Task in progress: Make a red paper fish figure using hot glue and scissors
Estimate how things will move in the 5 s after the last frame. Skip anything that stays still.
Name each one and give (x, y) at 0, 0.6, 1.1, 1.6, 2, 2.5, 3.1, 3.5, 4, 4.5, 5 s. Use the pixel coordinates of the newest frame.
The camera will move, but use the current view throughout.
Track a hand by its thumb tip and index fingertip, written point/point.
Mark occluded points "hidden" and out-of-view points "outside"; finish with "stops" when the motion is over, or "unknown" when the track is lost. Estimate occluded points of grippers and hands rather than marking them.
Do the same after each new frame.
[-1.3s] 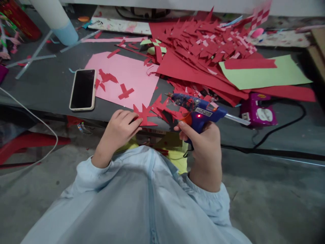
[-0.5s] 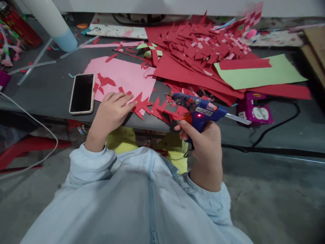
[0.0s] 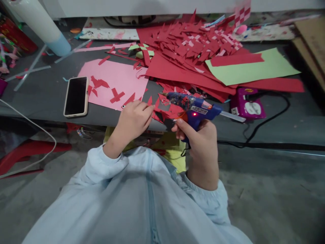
blue hot glue gun: (197, 109) (178, 111) (172, 111) (166, 110) (165, 109) (168, 109) (168, 110) (176, 102) (189, 94) (191, 99) (187, 102)
left hand: (152, 114)/(152, 109) (143, 120)/(146, 115) (137, 114)/(140, 109) (137, 115)/(141, 108) (136, 115)/(142, 108) (136, 115)/(139, 108) (135, 115)/(139, 108) (134, 115)/(138, 110) (155, 126)/(159, 120) (156, 124)/(160, 119) (155, 120)/(155, 110)
right hand: (175, 119)/(177, 127) (164, 118)/(169, 134) (158, 115)/(169, 132) (154, 113)/(166, 132) (152, 112)/(166, 132) (154, 112)/(166, 133) (155, 113)/(167, 133) (161, 108)/(170, 129) (168, 107)/(176, 114) (175, 104)/(183, 108) (174, 105)/(175, 110)

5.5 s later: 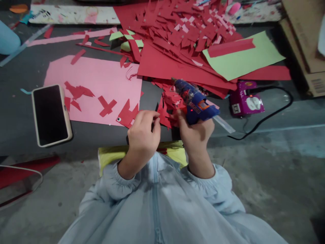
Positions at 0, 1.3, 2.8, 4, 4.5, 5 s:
blue hot glue gun: (194, 103) (181, 93) (181, 100) (179, 102) (184, 101) (184, 99)
red paper fish with small eye: (164, 116) (152, 110) (146, 111) stops
left hand: (153, 119)/(158, 116) (164, 133)/(162, 123) (143, 131)/(143, 116) (149, 129)/(141, 114) (152, 130)/(144, 113) (150, 126)/(142, 112)
right hand: (176, 110)/(178, 116) (164, 106)/(176, 107) (159, 113)/(166, 116) (156, 113)/(166, 118) (160, 112)/(169, 118) (158, 111)/(167, 120)

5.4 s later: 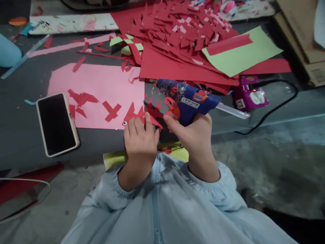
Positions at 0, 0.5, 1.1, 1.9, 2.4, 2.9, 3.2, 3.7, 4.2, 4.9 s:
blue hot glue gun: (188, 100) (181, 104) (187, 105) (193, 106) (189, 105) (191, 106) (198, 108) (202, 109) (209, 111) (216, 111)
left hand: (156, 127)/(146, 113) (153, 129)/(144, 114) (151, 126)/(143, 114) (151, 128)/(147, 113) (152, 127)/(142, 113) (152, 127)/(144, 113) (152, 128)/(149, 113) (158, 135)/(157, 116) (156, 130)/(142, 112) (168, 131)/(156, 111)
right hand: (163, 114)/(172, 117) (161, 117)/(171, 122) (166, 118)/(173, 119) (172, 120)/(179, 122) (169, 119)/(176, 120) (172, 119)/(176, 118) (177, 121)/(179, 119) (181, 120)/(184, 119) (186, 121)/(191, 126) (192, 120)/(196, 128)

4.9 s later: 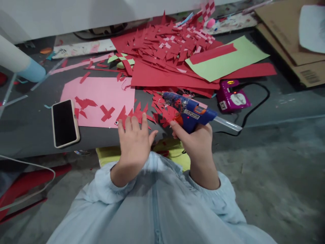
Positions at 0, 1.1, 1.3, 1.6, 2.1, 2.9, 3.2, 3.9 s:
blue hot glue gun: (190, 112) (188, 113) (188, 113) (189, 113) (191, 111) (184, 109) stops
left hand: (154, 130)/(145, 114) (163, 129)/(154, 114) (161, 131)/(154, 115) (133, 129)/(129, 121) (113, 126)/(110, 120) (124, 128)/(116, 118) (123, 128)/(116, 116) (121, 128)/(112, 108)
right hand: (170, 120)/(176, 127) (169, 122)/(174, 132) (170, 122)/(175, 131) (171, 121)/(177, 131) (173, 120)/(178, 129) (166, 118)/(172, 121) (166, 119)/(171, 124) (167, 119)/(176, 126)

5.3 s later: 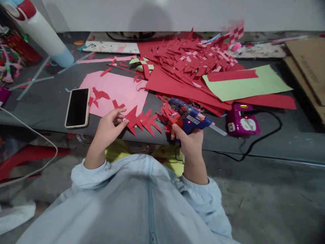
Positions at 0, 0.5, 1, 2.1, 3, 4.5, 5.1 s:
blue hot glue gun: (191, 117) (190, 115) (180, 111) (182, 111) (198, 113) (165, 115) (191, 110)
red paper fish with large googly eye: (132, 119) (127, 120) (124, 132) (126, 126) (120, 123) (145, 140) (145, 140)
red paper fish with small eye: (147, 122) (141, 124) (143, 140) (144, 139) (139, 137) (151, 162) (150, 162)
left hand: (128, 121)/(126, 110) (122, 122)/(124, 111) (120, 131)/(125, 118) (142, 134)/(134, 132) (136, 132)/(130, 126) (153, 154)/(154, 144) (153, 156)/(152, 146)
right hand: (171, 124)/(175, 124) (169, 123)/(174, 128) (154, 126)/(164, 119) (154, 128)/(172, 135) (168, 127)/(184, 130) (145, 138)/(161, 138) (159, 128)/(176, 132)

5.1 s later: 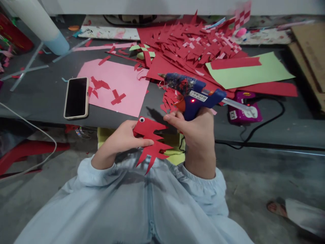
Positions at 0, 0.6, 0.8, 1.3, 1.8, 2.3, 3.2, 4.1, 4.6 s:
blue hot glue gun: (195, 95) (198, 93) (210, 92) (222, 93) (209, 95) (200, 97) (194, 95) stops
red paper fish with large googly eye: (147, 128) (146, 128) (145, 126) (119, 101) (140, 125) (142, 126) stops
red paper fish with small eye: (153, 150) (153, 149) (152, 146) (128, 94) (136, 109) (138, 110) (139, 109) stops
left hand: (156, 143)/(154, 135) (156, 143)/(156, 132) (156, 140)/(154, 131) (125, 99)/(126, 94) (134, 129)/(130, 110) (143, 123)/(139, 111) (143, 124)/(140, 113) (143, 121)/(139, 111) (144, 116)/(139, 100)
right hand: (162, 116)/(179, 119) (166, 113)/(184, 120) (174, 109)/(191, 114) (182, 108)/(199, 116) (175, 109)/(190, 116) (169, 112)/(182, 117) (166, 111)/(179, 119) stops

